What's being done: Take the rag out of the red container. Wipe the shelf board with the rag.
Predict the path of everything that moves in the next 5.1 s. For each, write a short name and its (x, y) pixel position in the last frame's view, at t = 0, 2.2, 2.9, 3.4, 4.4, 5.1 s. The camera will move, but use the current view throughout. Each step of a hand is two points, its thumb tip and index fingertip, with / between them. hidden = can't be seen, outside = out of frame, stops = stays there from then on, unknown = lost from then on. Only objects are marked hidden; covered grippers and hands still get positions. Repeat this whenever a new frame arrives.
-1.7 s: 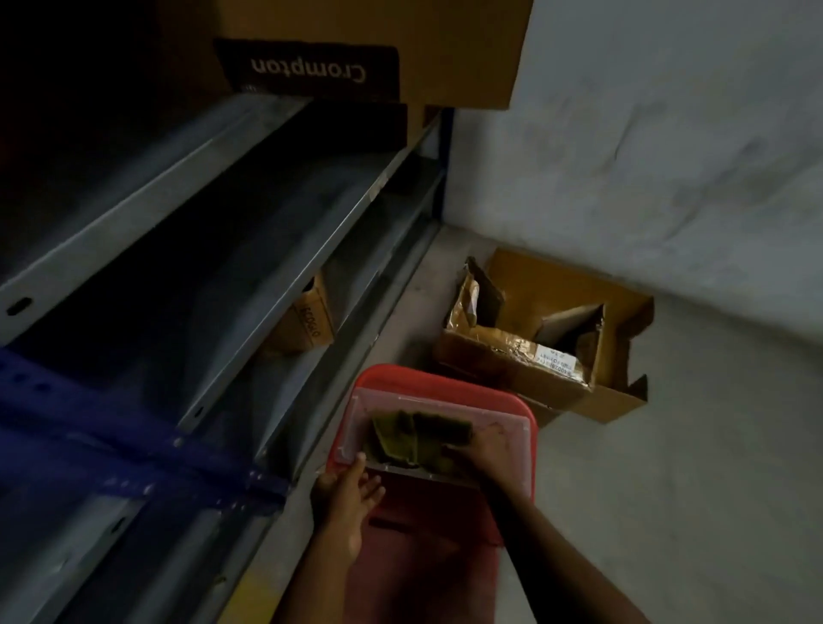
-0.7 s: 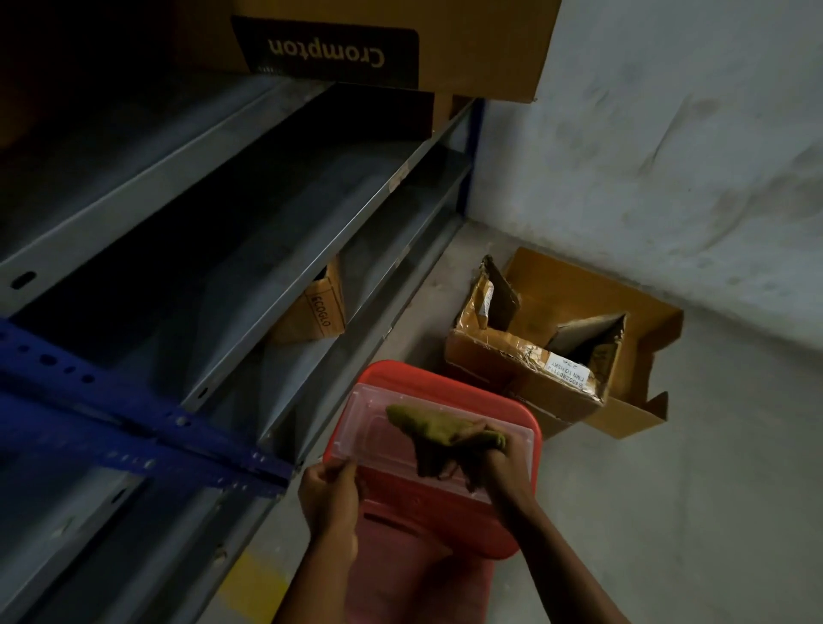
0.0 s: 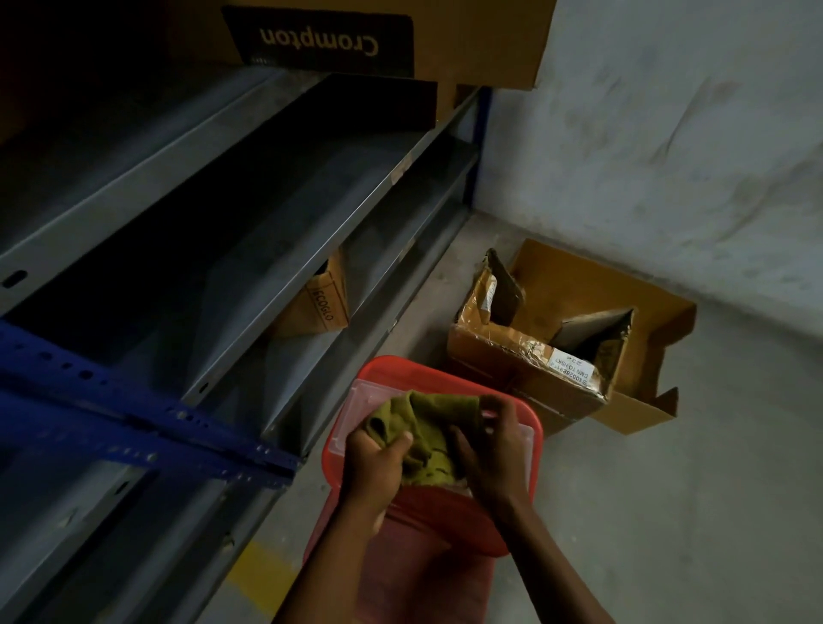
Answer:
yellow-green rag: (423, 435) outside outside outside outside outside
left hand: (407, 434)/(405, 426) outside outside outside outside outside
right hand: (451, 431)/(473, 408) outside outside outside outside outside

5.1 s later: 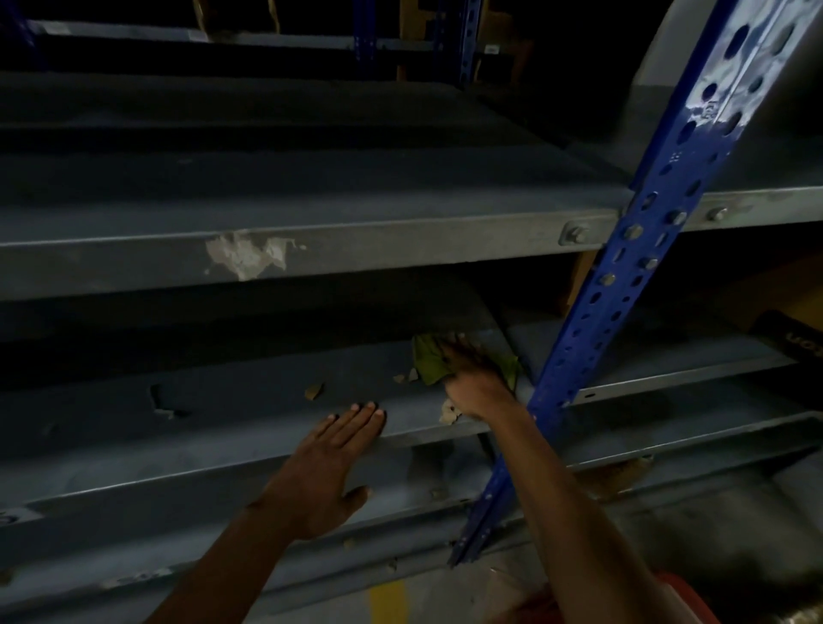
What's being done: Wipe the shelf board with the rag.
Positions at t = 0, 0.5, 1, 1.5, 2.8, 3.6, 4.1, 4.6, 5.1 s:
yellow-green rag: (458, 360) (469, 371) (448, 360) (458, 385) (433, 362) (418, 358) (404, 367) (364, 374) (360, 373)
left hand: (377, 483)/(380, 406) (380, 483)/(383, 407) (380, 485)/(383, 408) (364, 483)/(376, 417) (347, 481)/(370, 415) (298, 477)/(315, 444) (256, 479)/(267, 444) (228, 495)/(242, 448) (220, 490)/(236, 451)
right hand: (450, 372)/(443, 331) (399, 370)/(410, 350) (407, 372)/(395, 347) (413, 408)/(388, 377) (397, 389)/(374, 358) (373, 374)/(357, 343) (365, 381)/(344, 351) (313, 388)/(293, 363) (313, 388)/(295, 362)

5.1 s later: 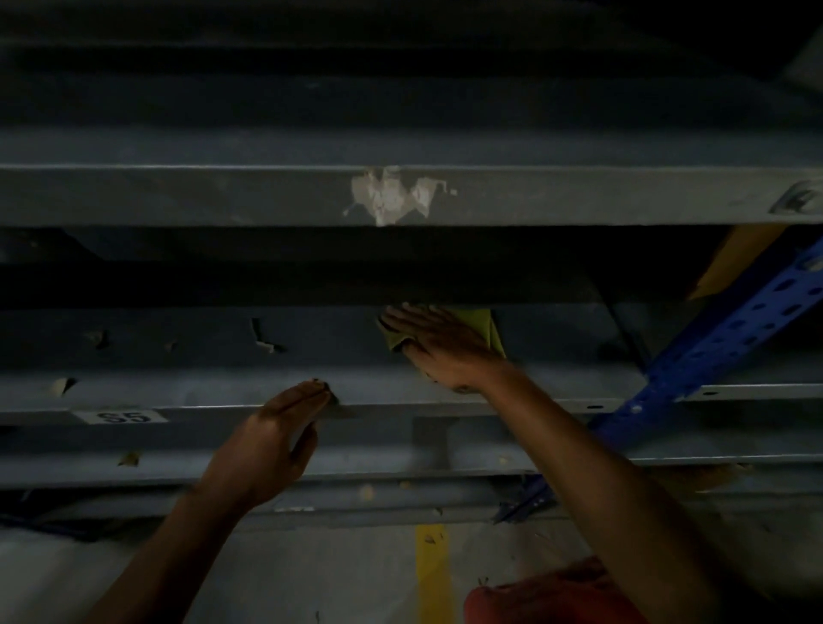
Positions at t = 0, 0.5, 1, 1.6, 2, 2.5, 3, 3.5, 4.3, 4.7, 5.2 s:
yellow-green rag: (450, 333) (459, 343) (418, 346) (376, 351) (368, 354) (318, 333) (303, 331) (277, 333) (207, 354) (206, 367) (215, 347)
left hand: (316, 427)/(329, 392) (287, 420)/(314, 389) (277, 416)/(287, 395) (260, 433)/(280, 389) (263, 438)/(284, 388) (254, 437)/(283, 390) (181, 421)/(198, 389) (160, 423)/(182, 392) (138, 449)/(160, 409) (78, 428)/(113, 405) (62, 423)/(106, 413)
right hand: (404, 342)/(386, 313) (407, 346)/(395, 314) (363, 357)/(348, 321) (317, 359)/(308, 322) (311, 361)/(304, 322) (266, 347)/(249, 313) (258, 335)/(244, 307) (235, 337)/(222, 308) (168, 366)/(150, 347) (150, 400)/(131, 356) (164, 352)/(153, 317)

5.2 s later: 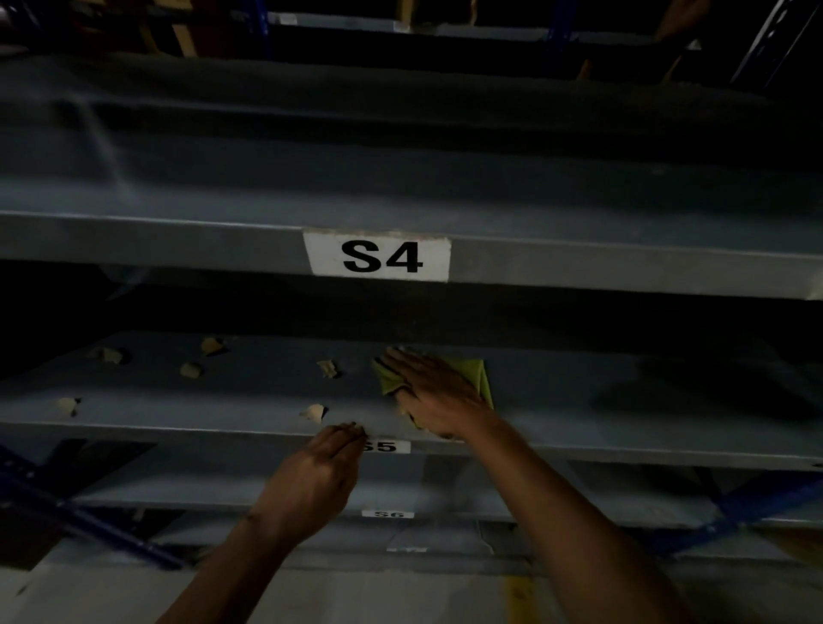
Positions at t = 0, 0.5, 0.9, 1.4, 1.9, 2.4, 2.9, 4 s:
yellow-green rag: (444, 383) (436, 392) (434, 385) (487, 385) (432, 392) (416, 406) (378, 415) (375, 387)
left hand: (361, 450)/(367, 442) (345, 477)/(363, 443) (346, 481)/(363, 442) (351, 486)/(368, 449) (277, 457)/(277, 416) (278, 448)/(280, 417) (277, 447)/(283, 425) (267, 452)/(279, 422)
right hand: (398, 385)/(383, 351) (435, 404)/(426, 415) (395, 389)/(378, 357) (454, 375)/(443, 342) (384, 394)/(373, 356) (365, 406)/(353, 372) (330, 421)/(310, 392) (361, 389)/(350, 368)

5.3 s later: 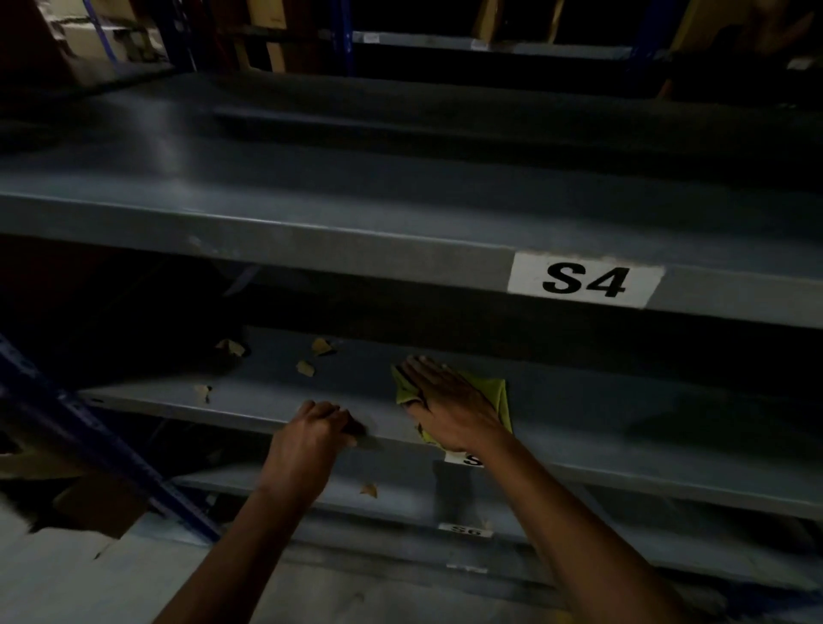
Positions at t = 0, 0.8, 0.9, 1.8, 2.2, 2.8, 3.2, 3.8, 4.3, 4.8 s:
yellow-green rag: (458, 399) (431, 388) (421, 386) (410, 403) (414, 391) (395, 371) (360, 366) (372, 369) (377, 387) (328, 369)
left hand: (353, 444)/(362, 428) (352, 445)/(360, 431) (352, 444)/(362, 431) (314, 433)/(330, 424) (322, 428)/(319, 418) (322, 423)/(322, 416) (322, 424)/(329, 411) (303, 424)/(310, 404) (268, 423)/(273, 407) (261, 435)/(267, 405)
right hand: (408, 396)/(405, 359) (388, 373)/(386, 346) (373, 378)/(369, 346) (368, 401)/(352, 371) (368, 383)/(363, 347) (367, 351)/(366, 334) (328, 372)/(305, 361) (333, 369)/(319, 346) (346, 372)/(334, 356) (294, 364)/(282, 347)

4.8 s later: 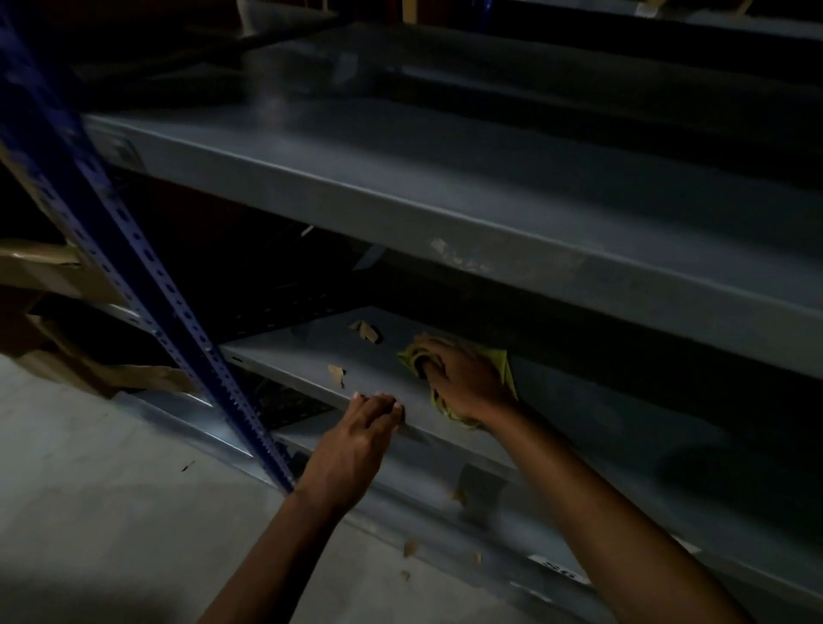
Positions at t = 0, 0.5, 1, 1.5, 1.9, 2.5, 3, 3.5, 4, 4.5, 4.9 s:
yellow-green rag: (460, 374) (422, 361) (417, 349) (386, 363) (385, 362) (414, 362) (444, 379) (393, 388) (416, 401) (414, 397) (409, 399)
left hand: (390, 433)/(400, 403) (377, 439)/(399, 401) (385, 460)/(410, 414) (404, 487)/(437, 429) (426, 489)/(442, 443) (424, 484)/(441, 433) (415, 499)/(443, 434) (430, 519)/(444, 455) (426, 379)/(412, 373) (427, 414)/(405, 364) (438, 376)/(398, 348)
right hand: (427, 362)/(414, 340) (384, 361)/(365, 343) (374, 335)/(374, 317) (344, 373)/(331, 352) (345, 368)/(328, 343) (382, 358)/(376, 329) (427, 386)/(410, 343) (376, 401)/(349, 371) (421, 377)/(399, 345) (428, 429)/(419, 380) (443, 449)/(439, 391)

